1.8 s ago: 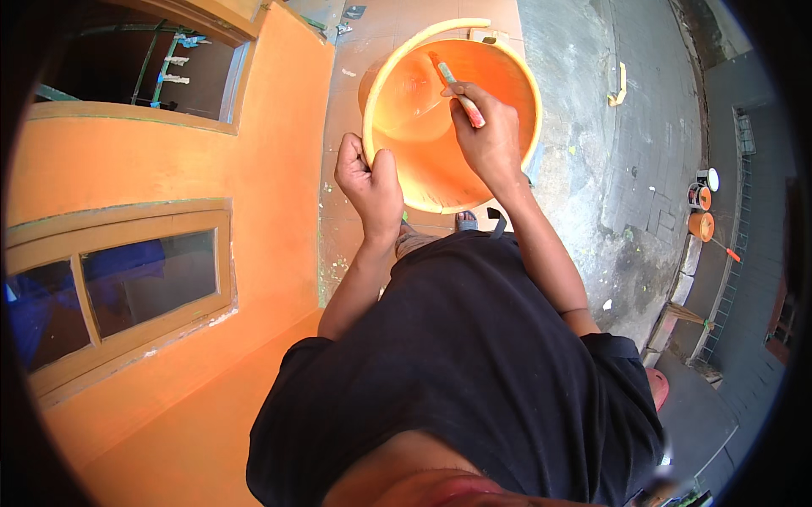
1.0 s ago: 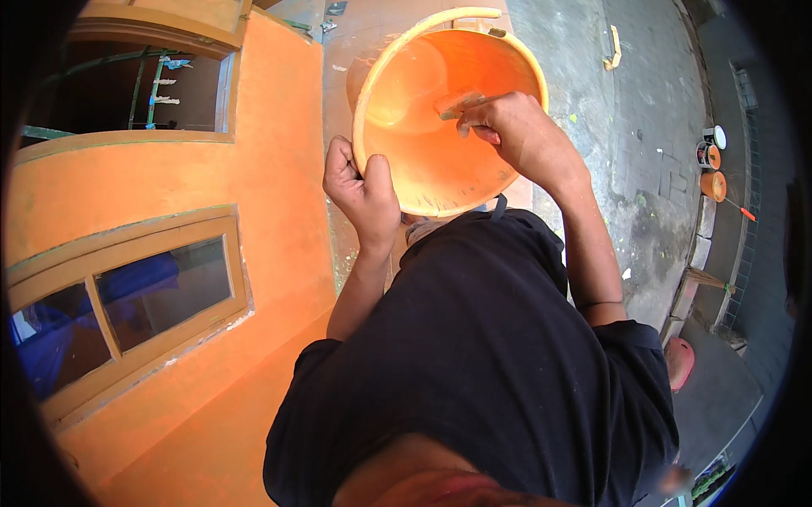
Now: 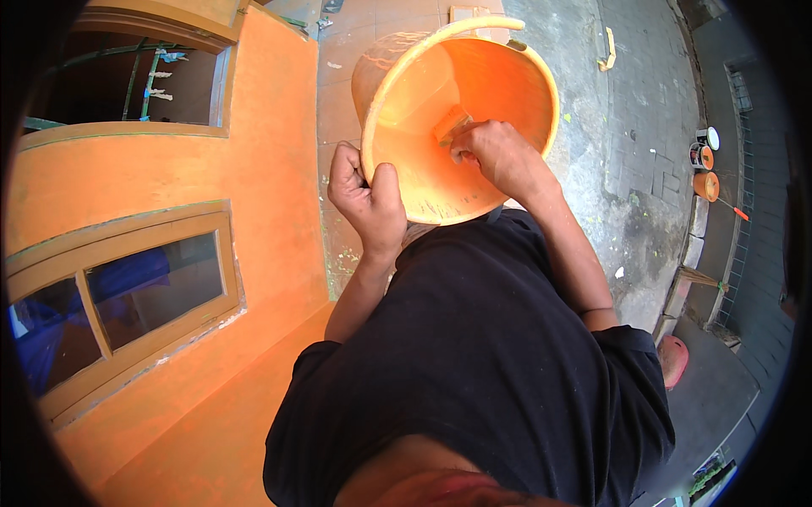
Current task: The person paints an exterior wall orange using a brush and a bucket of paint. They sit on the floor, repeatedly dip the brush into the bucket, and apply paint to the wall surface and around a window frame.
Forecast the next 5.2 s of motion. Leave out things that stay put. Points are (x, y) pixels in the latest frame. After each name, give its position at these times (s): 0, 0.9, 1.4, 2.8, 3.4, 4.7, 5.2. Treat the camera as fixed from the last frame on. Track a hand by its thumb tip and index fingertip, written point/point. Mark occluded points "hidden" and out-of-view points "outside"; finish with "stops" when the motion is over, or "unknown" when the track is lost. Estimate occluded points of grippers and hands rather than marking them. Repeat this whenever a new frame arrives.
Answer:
orange paint bucket: (454, 127) (446, 124) (435, 119) (410, 106) (404, 91) (375, 89) (354, 83)
paintbrush with red-tipped handle: (458, 132) (469, 132) (450, 131) (468, 130) (497, 115) (454, 132) (454, 120)
left hand: (379, 162)/(369, 180) (375, 166)/(362, 185) (365, 163)/(354, 184) (345, 160)/(344, 175) (344, 148)/(338, 166) (325, 151)/(322, 168) (315, 149)/(312, 169)
right hand: (474, 155)/(468, 154) (480, 150)/(469, 145) (469, 149)/(457, 144) (470, 139)/(481, 127) (504, 130)/(524, 125) (467, 156)/(470, 147) (463, 140)/(465, 131)

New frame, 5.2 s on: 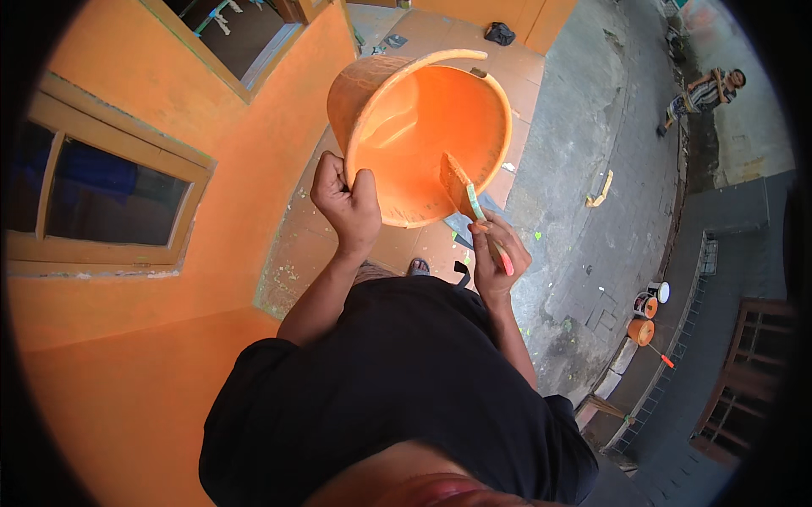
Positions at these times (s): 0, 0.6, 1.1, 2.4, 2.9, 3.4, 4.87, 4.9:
orange paint bucket: (421, 139) (389, 189) (377, 216) (285, 209) (220, 236) (214, 240) (206, 249) (206, 249)
paintbrush with red-tipped handle: (475, 208) (465, 213) (439, 230) (336, 197) (262, 206) (202, 118) (198, 89) (191, 79)
left hand: (356, 172)/(347, 188) (355, 207)/(353, 212) (345, 241)/(342, 241) (262, 246)/(261, 241) (208, 270)/(205, 264) (194, 272)/(192, 262) (188, 278)/(187, 271) (188, 277)/(187, 270)
right hand: (474, 227)/(479, 221) (491, 216)/(481, 213) (459, 223)/(455, 221) (346, 194)/(351, 191) (268, 198)/(271, 196) (207, 118)/(212, 117) (194, 86)/(199, 87) (189, 78)/(193, 78)

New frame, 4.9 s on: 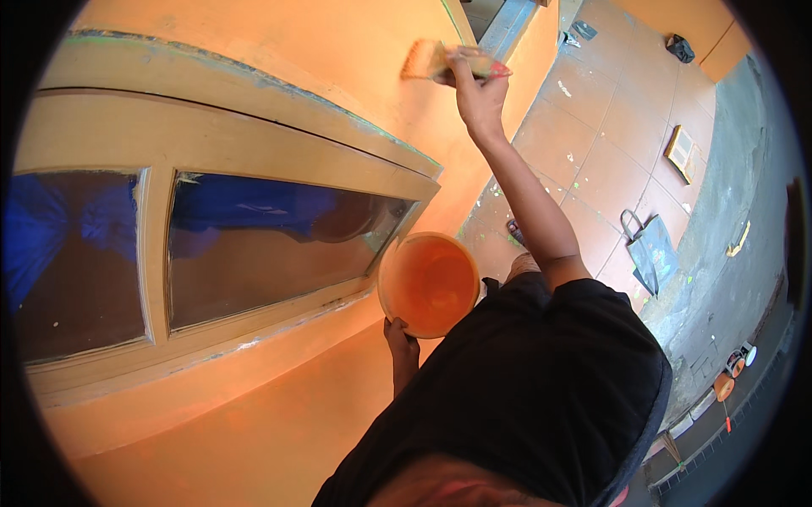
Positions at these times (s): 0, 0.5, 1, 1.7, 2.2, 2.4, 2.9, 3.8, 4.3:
paintbrush with red-tipped handle: (452, 63) (494, 127) (449, 50) (478, 55) (488, 87) (505, 74) (516, 116) (498, 147) (464, 58)
left hand: (404, 320)/(398, 306) (401, 314)/(394, 300) (403, 311)/(397, 297) (412, 314)/(407, 301) (413, 311)/(409, 299) (416, 309)/(410, 299) (420, 314)/(413, 305) (415, 314)/(409, 307) (412, 331)/(406, 325)
right hand: (453, 62)/(452, 61) (497, 118)/(496, 118) (474, 55)/(470, 50) (496, 65)/(493, 62) (488, 84)/(489, 85) (518, 81)/(515, 79) (517, 111)/(516, 112) (492, 135)/(490, 137) (454, 68)/(447, 67)

